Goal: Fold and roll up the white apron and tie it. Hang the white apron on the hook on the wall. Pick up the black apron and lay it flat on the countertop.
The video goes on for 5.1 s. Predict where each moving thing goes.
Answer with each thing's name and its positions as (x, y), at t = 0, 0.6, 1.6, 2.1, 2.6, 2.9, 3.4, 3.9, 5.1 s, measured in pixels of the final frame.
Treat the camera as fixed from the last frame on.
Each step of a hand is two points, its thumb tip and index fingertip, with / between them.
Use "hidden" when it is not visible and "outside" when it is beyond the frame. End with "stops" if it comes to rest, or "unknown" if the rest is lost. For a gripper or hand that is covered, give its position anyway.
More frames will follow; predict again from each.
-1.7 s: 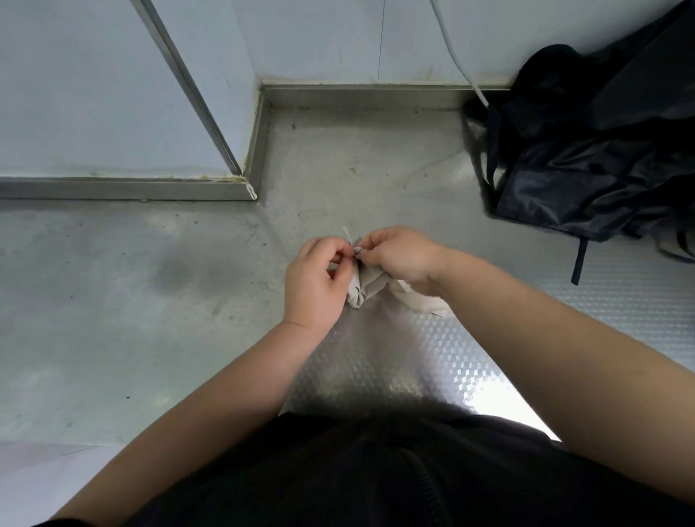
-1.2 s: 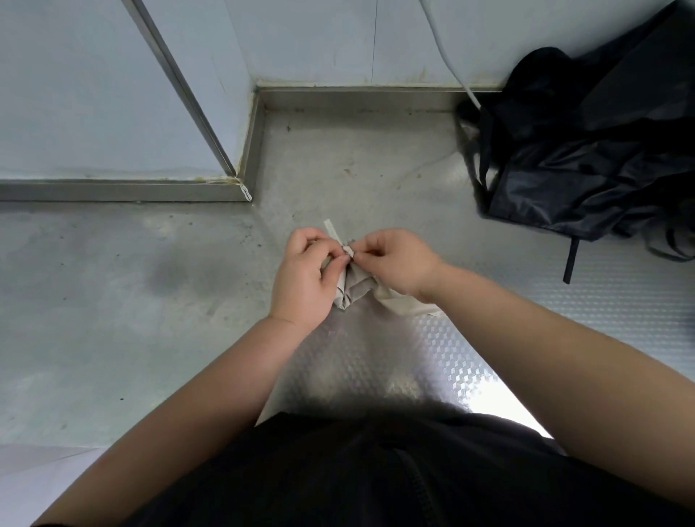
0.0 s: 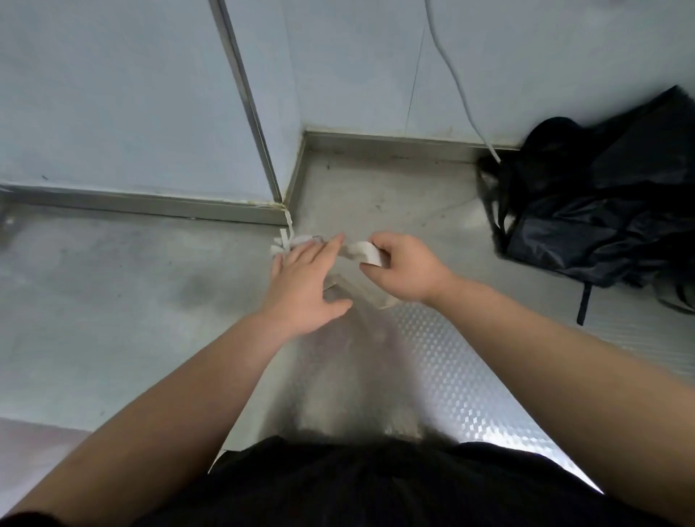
white apron: (315, 248) (259, 272) outside hidden hidden hidden hidden hidden hidden
black apron: (595, 223) (595, 223) (595, 223) (595, 223) (595, 223) (595, 223) (595, 223) (595, 223) (643, 180)
left hand: (349, 294)/(337, 234) (187, 138)/(197, 138) unknown
right hand: (363, 264)/(371, 266) (306, 158)/(299, 158) unknown

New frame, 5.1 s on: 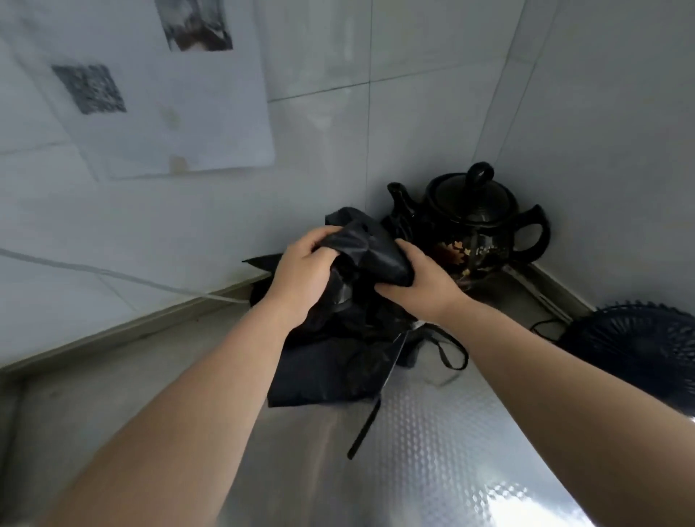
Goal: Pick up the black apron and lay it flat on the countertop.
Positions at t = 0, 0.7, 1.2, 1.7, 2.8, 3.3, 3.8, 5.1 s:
black apron: (350, 293) (379, 412) (234, 496) outside outside outside outside outside
left hand: (337, 242)/(356, 231) outside unknown
right hand: (372, 282)/(394, 235) (439, 464)/(433, 369) outside outside/(279, 478) (212, 490)/(214, 482) outside outside unknown

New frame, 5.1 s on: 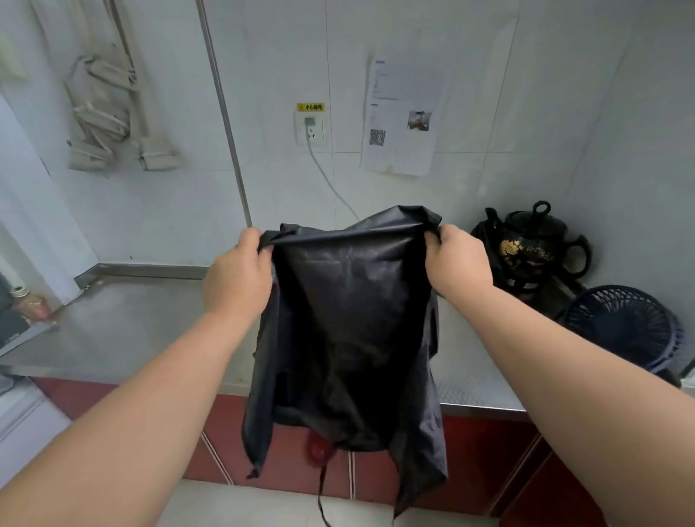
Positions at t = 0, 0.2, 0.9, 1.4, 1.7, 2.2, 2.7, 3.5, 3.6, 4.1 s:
black apron: (347, 331) (350, 327) (356, 312) (349, 297) (348, 271) (343, 315) (337, 319) (332, 320) stops
left hand: (264, 244)/(254, 246) (265, 234)/(261, 237) (278, 207)/(284, 190) (301, 218)/(308, 209) (316, 201)/(308, 191) (316, 298)/(303, 283) (286, 291)/(290, 280) (276, 349)/(271, 349) (262, 355)/(266, 359) (289, 362)/(292, 345)
right hand: (430, 228)/(435, 245) (434, 217)/(434, 235) (428, 201)/(418, 188) (392, 206)/(388, 211) (366, 202)/(394, 190) (336, 295)/(349, 283) (332, 302)/(345, 290) (324, 337)/(331, 327) (322, 353)/(333, 340) (325, 360)/(348, 353)

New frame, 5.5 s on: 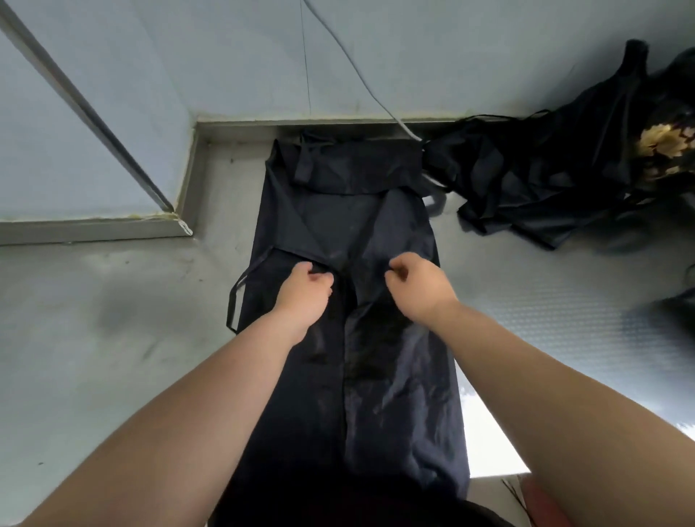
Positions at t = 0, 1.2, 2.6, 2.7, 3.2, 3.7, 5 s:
black apron: (347, 315) (352, 290) (351, 288) (350, 285) (346, 276) (335, 278) (346, 266)
left hand: (327, 274)/(311, 264) (377, 240)/(366, 227) (302, 272)/(306, 265) (302, 269)/(309, 263) (290, 251)/(299, 249) (246, 233)/(259, 237) (336, 236)/(337, 208)
right hand: (389, 270)/(390, 261) (369, 219)/(362, 230) (334, 209)/(327, 198) (321, 221)/(308, 201) (312, 224)/(302, 222) (378, 152)/(365, 172) (353, 214)/(350, 202)

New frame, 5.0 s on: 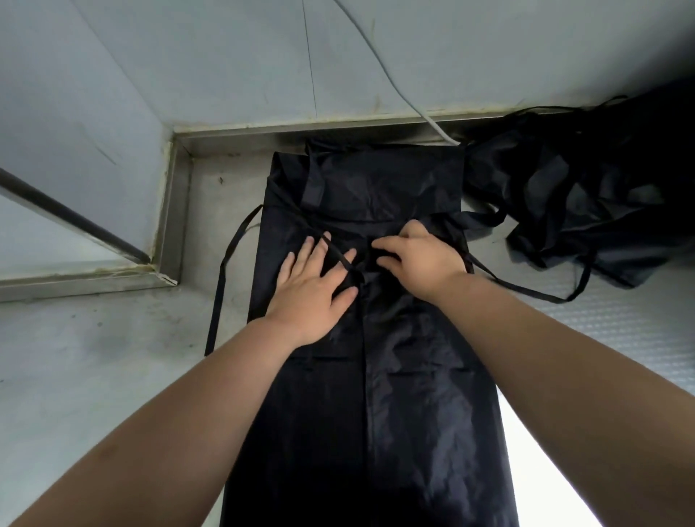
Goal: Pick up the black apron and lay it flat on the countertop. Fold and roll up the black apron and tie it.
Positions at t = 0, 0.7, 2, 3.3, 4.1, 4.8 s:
black apron: (367, 321) (366, 326) (371, 349) (368, 420) (370, 428) (370, 395)
left hand: (354, 284)/(355, 244) (353, 292)/(336, 248) (319, 399)/(302, 360) outside/(340, 526) outside outside/(330, 490)
right hand: (375, 254)/(370, 233) (365, 245)/(372, 234) (387, 340)/(394, 305) outside/(380, 498) outside (425, 523)/(437, 495)

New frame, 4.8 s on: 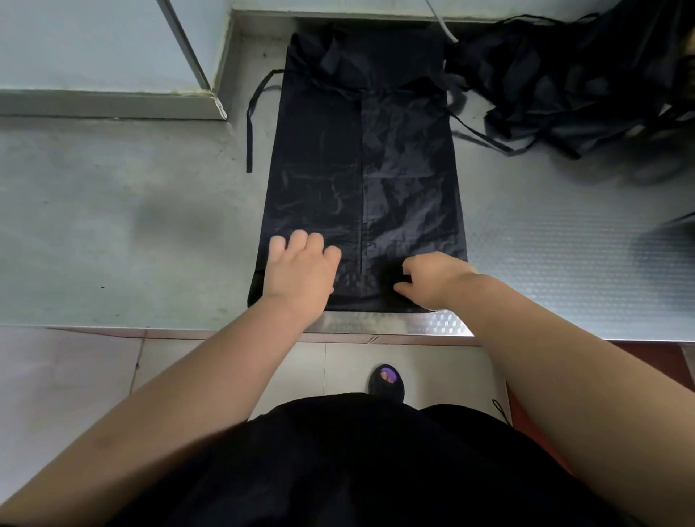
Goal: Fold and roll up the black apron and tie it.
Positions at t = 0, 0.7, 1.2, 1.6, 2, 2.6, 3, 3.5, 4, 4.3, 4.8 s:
black apron: (364, 179) (368, 178) (365, 176) (367, 167) (370, 162) (370, 155) (368, 155) (366, 137) (367, 133) (366, 132) (366, 114)
left hand: (328, 271)/(327, 252) (360, 300)/(342, 276) (341, 321)/(333, 276) (296, 284)/(324, 260) (282, 280)/(303, 265) (280, 236)/(272, 245) (305, 250)/(310, 237) (287, 219)/(293, 222) (277, 212)/(285, 186) (321, 232)/(309, 207) (283, 172)/(278, 179)
right hand: (393, 280)/(405, 276) (464, 282)/(458, 258) (388, 291)/(394, 262) (436, 292)/(411, 266) (427, 263)/(426, 268) (452, 243)/(462, 230) (400, 272)/(406, 234) (420, 236)/(423, 228) (449, 201)/(443, 181) (410, 226)/(417, 199) (435, 173)/(442, 169)

